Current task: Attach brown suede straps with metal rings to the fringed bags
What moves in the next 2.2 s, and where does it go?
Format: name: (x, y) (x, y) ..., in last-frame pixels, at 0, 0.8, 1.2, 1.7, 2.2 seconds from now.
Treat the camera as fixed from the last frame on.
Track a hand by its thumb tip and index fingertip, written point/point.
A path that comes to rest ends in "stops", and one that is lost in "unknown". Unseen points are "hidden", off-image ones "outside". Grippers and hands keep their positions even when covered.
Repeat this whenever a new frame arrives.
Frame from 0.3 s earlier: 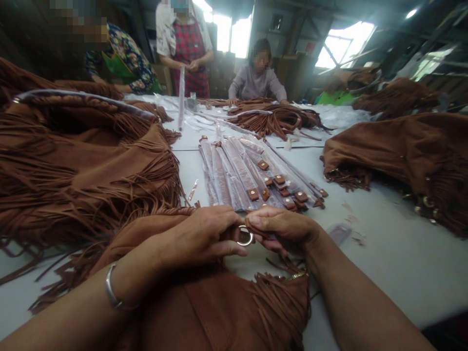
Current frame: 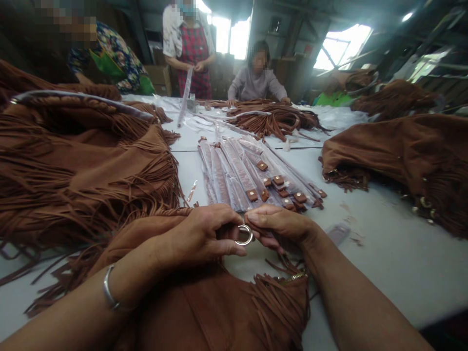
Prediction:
gold metal ring: (244, 235) (241, 243) (239, 248) (242, 231) (239, 217)
brown suede strap in plastic sleeve: (284, 245) (281, 251) (276, 253) (284, 249) (281, 251)
brown fringed suede bag: (196, 297) (194, 303) (192, 307) (198, 299) (198, 296)
left hand: (245, 251)/(242, 232) (243, 261)/(227, 250) (236, 264)/(232, 249) (242, 246)/(234, 232) (237, 230)/(234, 212)
right hand: (248, 216)/(255, 234) (243, 225)/(254, 243) (244, 228)/(256, 249) (243, 219)/(252, 223) (240, 211)/(250, 218)

